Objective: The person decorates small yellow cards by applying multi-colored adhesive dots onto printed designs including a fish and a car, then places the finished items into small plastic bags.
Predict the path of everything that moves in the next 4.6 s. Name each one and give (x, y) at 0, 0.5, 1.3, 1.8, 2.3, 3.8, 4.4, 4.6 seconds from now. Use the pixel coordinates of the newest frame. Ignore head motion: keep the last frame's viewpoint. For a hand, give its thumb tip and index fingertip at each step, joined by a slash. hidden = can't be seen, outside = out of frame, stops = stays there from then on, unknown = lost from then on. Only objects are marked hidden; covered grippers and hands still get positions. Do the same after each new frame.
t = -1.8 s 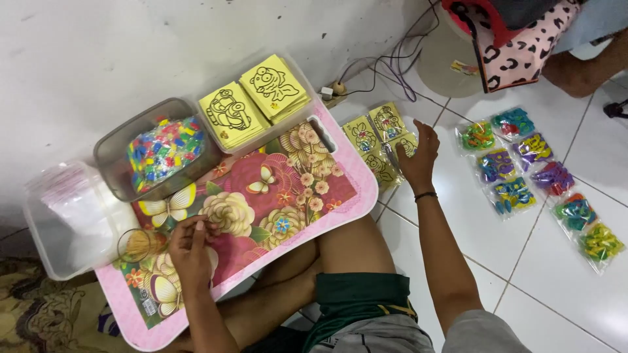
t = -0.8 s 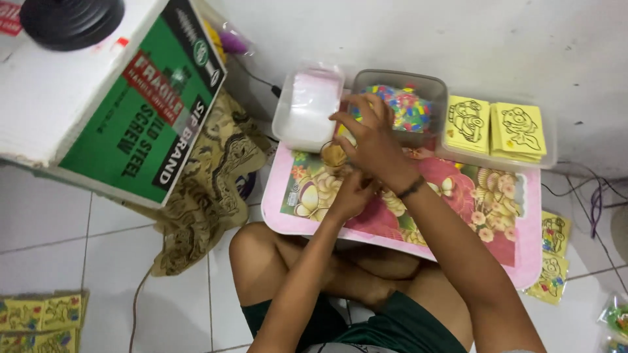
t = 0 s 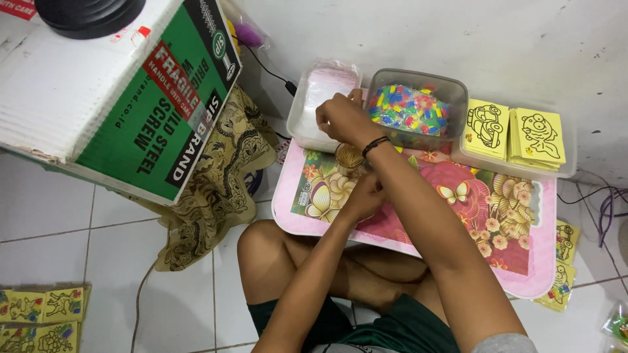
clear plastic bag: hidden (371, 116) (413, 202) (412, 196) (414, 193) (428, 184) (414, 198) (417, 201)
left hand: (391, 191)/(398, 180) (395, 180)/(402, 175) (404, 186)/(399, 197) (407, 187)/(412, 188) (409, 190)/(409, 195) (403, 183)/(414, 171) (408, 191)/(407, 195) (411, 196)/(409, 198)
right hand: (324, 128)/(324, 127) (379, 95)/(379, 89) (451, 208)/(433, 202) (422, 187)/(422, 184) (420, 189)/(422, 186) (441, 184)/(438, 186) (469, 182)/(459, 179) (518, 171)/(520, 166)

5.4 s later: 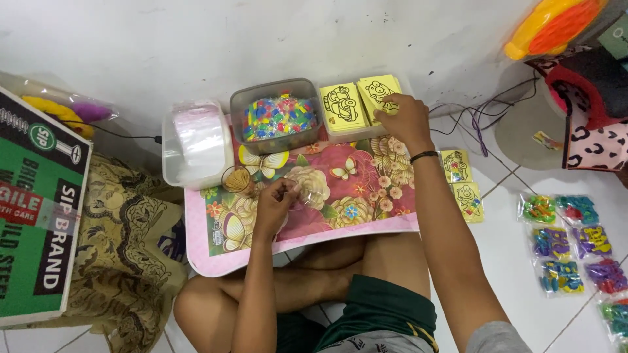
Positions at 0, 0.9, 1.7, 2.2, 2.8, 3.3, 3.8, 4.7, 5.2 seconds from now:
clear plastic bag: (308, 190) (303, 194) (301, 209) (302, 210) (297, 217) (297, 229) (299, 218) (301, 215) (300, 211)
yellow fish card: (381, 95) (351, 140) (322, 155) (323, 157) (320, 170) (322, 177) (309, 200) (302, 213) (299, 218)
left hand: (300, 188)/(301, 190) (296, 188)/(297, 191) (300, 194)/(297, 195) (299, 191)/(300, 198) (298, 190)/(302, 199) (299, 195)/(300, 203) (299, 194)/(299, 203) (298, 192)/(299, 202) (299, 187)/(292, 205)
right hand: (377, 115)/(383, 104) (374, 143)/(374, 138) (339, 159)/(348, 140) (340, 160)/(350, 141) (336, 170)/(340, 148) (337, 169)/(336, 149) (327, 172)/(321, 171) (317, 191)/(310, 183) (311, 201)/(302, 191)

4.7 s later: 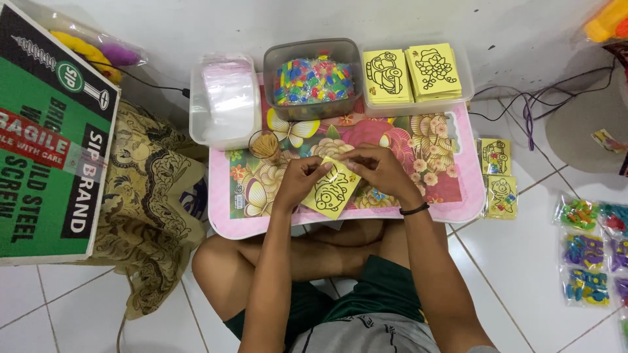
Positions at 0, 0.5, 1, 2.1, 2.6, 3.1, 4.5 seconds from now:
clear plastic bag: (330, 190) (329, 187) (344, 145) (340, 148) (342, 150) (340, 146) (334, 146)
yellow fish card: (331, 188) (327, 193) (336, 149) (331, 151) (332, 152) (329, 150) (323, 149)
left hand: (329, 166)/(329, 177) (332, 161)/(323, 180) (307, 156)/(317, 159) (316, 153)/(315, 163) (317, 154)/(316, 164) (317, 153)/(317, 163) (307, 151)/(311, 148)
right hand: (349, 167)/(342, 158) (342, 177)/(334, 166) (356, 145)/(376, 114) (407, 136)/(398, 125) (385, 146)/(370, 145) (359, 155)/(358, 135) (382, 124)/(395, 110)

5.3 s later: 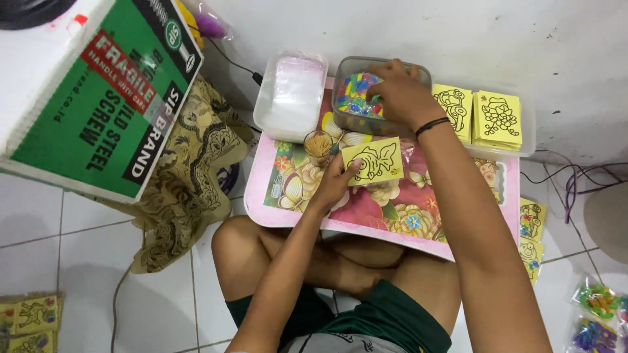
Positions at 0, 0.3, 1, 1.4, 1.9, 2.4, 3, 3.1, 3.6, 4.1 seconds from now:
clear plastic bag: (383, 160) (385, 161) (384, 163) (382, 162) (388, 168) (386, 173) (390, 182) (390, 182) (387, 187) (390, 187)
yellow fish card: (373, 162) (375, 163) (373, 164) (371, 163) (375, 168) (375, 174) (379, 181) stops
small packet of multicolored pieces: hidden hidden (404, 92) (448, 146) (416, 168) (390, 167) (381, 173) (383, 173) (374, 178) (379, 180)
left hand: (359, 161)/(362, 157) (360, 163)/(364, 157) (359, 164)/(362, 158) (357, 161)/(360, 156) (363, 165)/(365, 162) (364, 168)/(367, 166) (372, 178)/(371, 173) stops
right hand: (384, 103)/(371, 104) (387, 106)/(369, 102) (397, 95)/(393, 92) (464, 151)/(461, 143) (435, 173)/(429, 159) (410, 170)/(423, 158) (393, 176)/(395, 173) (392, 180)/(395, 172) (384, 184)/(395, 183) (383, 181)/(394, 183)

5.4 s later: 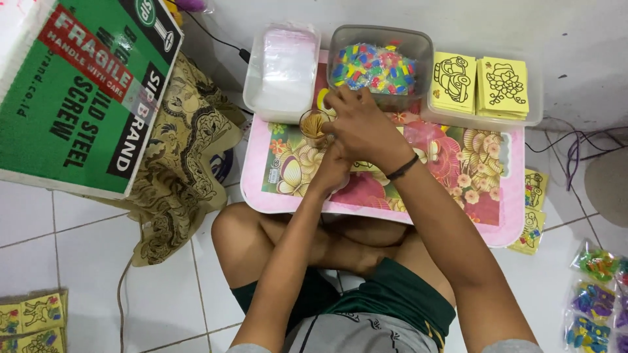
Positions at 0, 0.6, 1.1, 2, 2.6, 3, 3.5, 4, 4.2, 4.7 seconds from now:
clear plastic bag: (378, 157) (375, 160) (386, 153) (382, 149) (383, 150) (385, 154) (384, 160) (383, 155) (379, 143) (394, 139)
yellow fish card: (365, 165) (367, 162) (375, 153) (371, 150) (373, 151) (375, 154) (374, 159) (373, 155) (369, 146) (386, 143)
wooden toothpick: hidden hidden (477, 128) (400, 147) hidden hidden hidden hidden hidden hidden
left hand: (354, 156)/(365, 147) (359, 156)/(364, 137) (365, 149)/(365, 143) (361, 143)/(360, 143) (360, 143)/(361, 139) (359, 146)/(360, 143) (360, 149)/(363, 146) (359, 147)/(360, 145) (354, 141)/(355, 139) (367, 149)/(373, 144)
right hand: (344, 132)/(329, 131) (330, 125)/(328, 127) (466, 121)/(469, 120) (406, 151)/(402, 150) (391, 176)/(391, 154) (390, 174)/(389, 161) (384, 184)/(384, 168) (386, 185)/(384, 170) (402, 162)/(409, 149) (418, 152)/(440, 128)

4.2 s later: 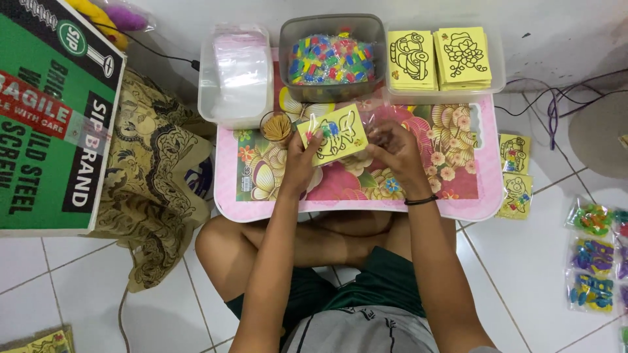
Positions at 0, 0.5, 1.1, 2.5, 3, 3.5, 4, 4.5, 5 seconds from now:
clear plastic bag: (342, 131) (354, 125) (344, 133) (339, 130) (337, 132) (338, 132) (342, 139) (348, 142) (354, 145)
yellow fish card: (333, 135) (347, 130) (344, 139) (340, 136) (338, 138) (337, 138) (341, 146) (347, 149) (353, 159)
small packet of multicolored pieces: (327, 130) (342, 134) (351, 150) (349, 148) (346, 147) (343, 148) (346, 155) (351, 160) (357, 168)
left hand: (318, 134)/(320, 130) (329, 140)/(336, 133) (329, 137)/(329, 134) (341, 154)/(332, 122) (341, 155)/(329, 122) (340, 152)/(331, 125) (342, 154)/(337, 126) (324, 138)/(338, 137) (333, 144)/(320, 112)
right hand: (366, 146)/(371, 132) (380, 134)/(398, 106) (380, 138)/(396, 107) (359, 151)/(365, 149) (360, 151)/(363, 149) (359, 153)/(362, 147) (357, 154)/(362, 150) (379, 135)/(376, 125) (372, 140)/(373, 118)

